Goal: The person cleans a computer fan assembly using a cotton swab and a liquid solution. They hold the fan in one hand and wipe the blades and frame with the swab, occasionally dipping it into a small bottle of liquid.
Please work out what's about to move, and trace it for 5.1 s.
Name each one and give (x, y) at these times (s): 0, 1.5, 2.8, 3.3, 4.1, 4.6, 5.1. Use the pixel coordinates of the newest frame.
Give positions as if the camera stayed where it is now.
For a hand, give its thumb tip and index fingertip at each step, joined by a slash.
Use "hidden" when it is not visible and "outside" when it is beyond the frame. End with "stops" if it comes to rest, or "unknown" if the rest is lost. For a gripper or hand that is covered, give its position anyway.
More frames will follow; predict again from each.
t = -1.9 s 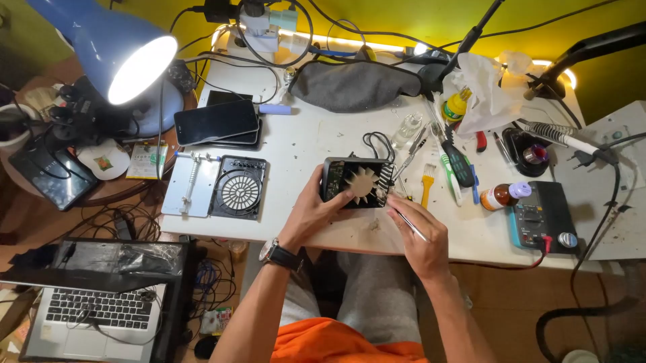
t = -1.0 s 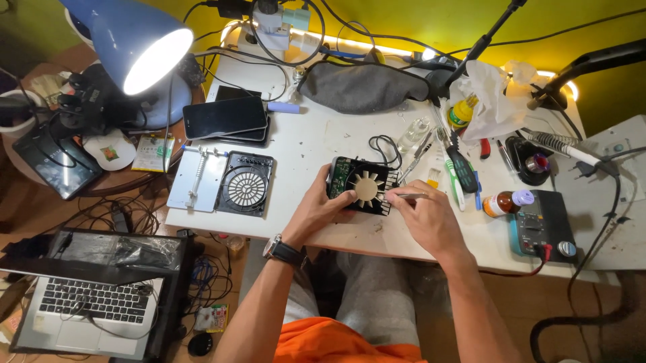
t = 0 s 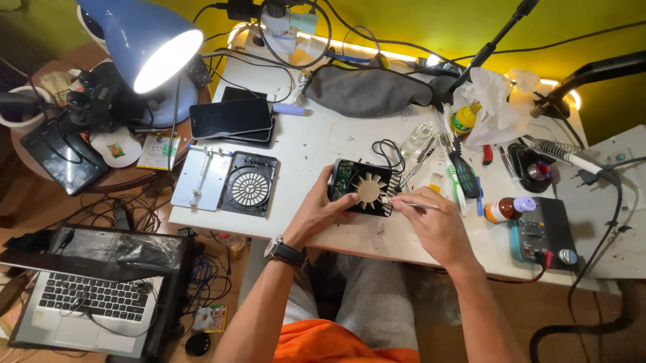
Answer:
black cooling fan assembly with cream blades: (364, 188) (356, 180) (357, 180) (359, 180) (356, 181) (347, 175) (361, 181)
metal tweezers with cotton wad: (416, 205) (423, 207) (407, 192) (415, 200) (402, 189) (445, 203) (450, 205)
right hand: (395, 200)/(393, 197) (403, 192)/(407, 198) (384, 182)/(391, 182) (392, 190)/(399, 190) (382, 180)/(388, 184) (429, 189)/(423, 193) (431, 201)/(431, 193)

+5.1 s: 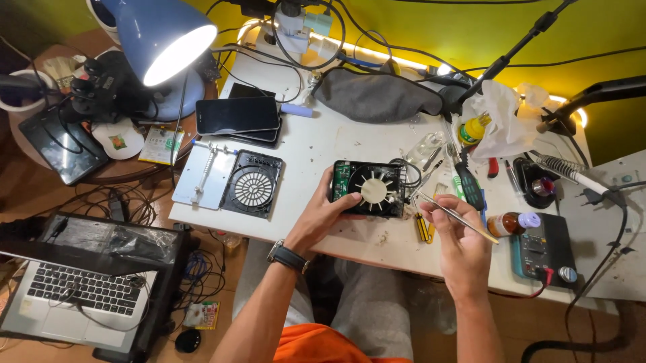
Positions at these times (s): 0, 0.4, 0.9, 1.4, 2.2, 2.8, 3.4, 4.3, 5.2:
black cooling fan assembly with cream blades: (368, 189) (371, 190) (372, 194) (366, 186) (363, 184) (357, 181) (358, 178) (348, 173) (345, 173)
metal tweezers with cotton wad: (458, 218) (428, 206) (419, 207) (473, 206) (427, 219) (414, 232) (404, 240) (431, 227) (413, 206)
left hand: (358, 195)/(345, 163) (367, 202)/(351, 153) (363, 206)/(351, 156) (352, 192)/(342, 165) (340, 182)/(345, 171) (328, 180)/(329, 183) (334, 182)/(328, 188) (337, 182)/(308, 160) (338, 184)/(305, 161)
right hand: (439, 213)/(440, 204) (410, 206)/(413, 198) (402, 208)/(403, 201) (465, 203)/(468, 200) (402, 210)/(408, 205) (394, 219)/(396, 216) (389, 232)/(390, 223) (434, 224)/(428, 197) (395, 198)/(391, 199)

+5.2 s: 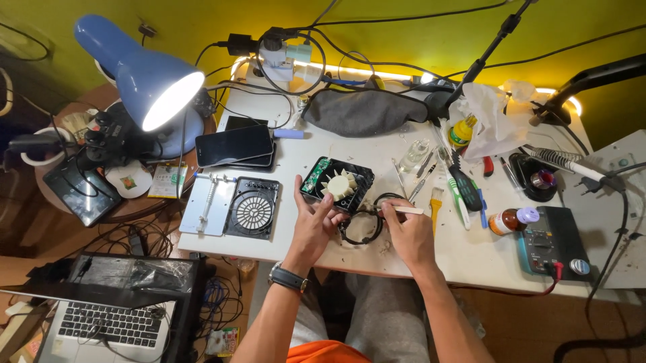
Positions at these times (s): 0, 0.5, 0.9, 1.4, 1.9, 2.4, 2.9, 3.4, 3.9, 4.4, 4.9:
black cooling fan assembly with cream blades: (337, 186) (346, 189) (348, 190) (350, 191) (349, 187) (344, 185) (338, 183) (337, 184) (332, 182) (334, 184) (339, 183)
metal tweezers with cotton wad: (405, 210) (421, 218) (388, 243) (380, 247) (381, 242) (379, 237) (385, 235) (391, 238) (398, 237) (382, 241) (383, 240)
left hand: (330, 196)/(299, 179) (328, 193)/(311, 182) (326, 191)/(318, 179) (328, 194)/(322, 182) (331, 197)/(317, 177) (333, 202)/(310, 178) (326, 205)/(305, 182) stops
right hand: (385, 205)/(383, 206) (403, 212)/(396, 204) (372, 228)/(365, 220) (361, 231)/(356, 223) (368, 226)/(361, 219) (361, 223)/(355, 216) (366, 220)/(358, 213) (373, 225)/(367, 219) (380, 226)/(375, 219) (366, 223)/(360, 216) (369, 224)/(362, 217)

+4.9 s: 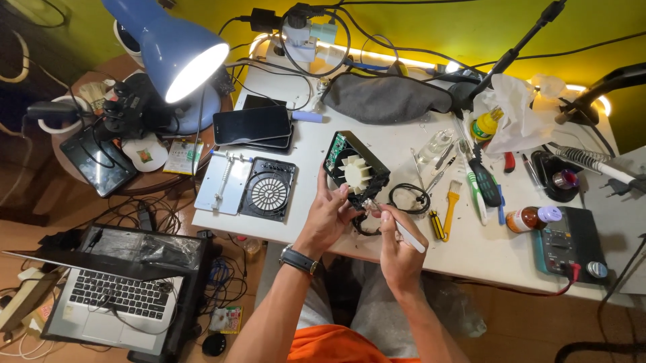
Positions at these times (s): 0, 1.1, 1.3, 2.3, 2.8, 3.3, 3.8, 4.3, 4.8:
black cooling fan assembly with cream blades: (356, 170) (356, 170) (356, 170) (365, 161) (373, 167) (386, 167) (386, 163) (384, 168) (380, 172)
metal tweezers with cotton wad: (403, 230) (424, 228) (417, 225) (446, 218) (479, 232) hidden hidden hidden (511, 206)
white tissue: (515, 114) (515, 114) (515, 114) (515, 114) (515, 114) (515, 114) (528, 91) (490, 220) (400, 212)
left hand: (343, 191)/(325, 169) (346, 190)/(327, 167) (345, 191)/(329, 169) (358, 180)/(333, 152) (364, 189)/(337, 164) (374, 184)/(362, 162) (375, 172)/(342, 149) (387, 180)/(356, 139) (389, 180)/(375, 202)
right hand: (389, 212)/(382, 205) (405, 218)/(401, 212) (398, 216)/(391, 208) (422, 206)/(419, 183) (440, 215)/(420, 204) (541, 158)/(518, 156) (560, 96)/(559, 97) (491, 201)/(485, 198) (489, 201)/(476, 194)

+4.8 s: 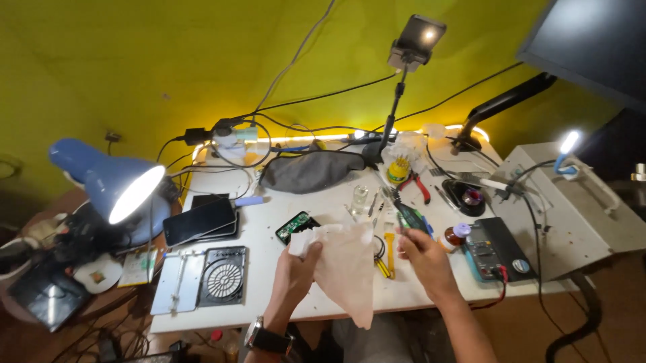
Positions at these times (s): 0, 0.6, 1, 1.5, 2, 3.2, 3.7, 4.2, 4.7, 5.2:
metal tweezers with cotton wad: (400, 240) (402, 242) (394, 253) stops
white tissue: (341, 267) (346, 246) (342, 251) (355, 242) (363, 253) (346, 272) (344, 266) (350, 295) (355, 296) (354, 291)
left hand: (318, 243)/(312, 265) (329, 242)/(335, 242) (335, 241)/(349, 248) (342, 255)/(356, 260) (345, 266)/(346, 257) (316, 270)/(334, 276) (330, 256)/(318, 248) (347, 283)/(344, 273) (352, 282)/(349, 268) (332, 283)/(345, 283)
right hand: (404, 238)/(395, 235) (407, 255)/(407, 238) (366, 266)/(376, 242) (347, 258)/(350, 244) (357, 266)/(359, 255) (374, 268)/(355, 271) (357, 267)/(354, 259) (363, 274)/(361, 262) (359, 273)/(358, 271) (374, 275)/(353, 267)

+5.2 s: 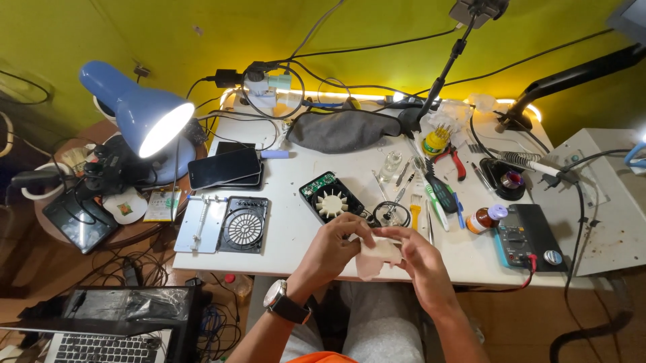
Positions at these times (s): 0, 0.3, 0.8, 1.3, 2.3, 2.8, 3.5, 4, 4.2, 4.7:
white tissue: (378, 256) (379, 253) (365, 234) (364, 234) (364, 228) stops
left hand: (357, 245)/(371, 247) (351, 230)/(367, 232) (314, 214)/(291, 186) (335, 214)/(327, 207) (336, 216)/(339, 204) (335, 215)/(333, 198) stops
right hand: (406, 243)/(381, 232) (376, 249)/(375, 236) (359, 239)/(359, 226) (353, 231)/(348, 221) (351, 225)/(359, 214) (349, 228)/(359, 214) (354, 223)/(358, 219) (352, 228)/(356, 215) (358, 224)/(357, 215) (356, 221)/(361, 215)

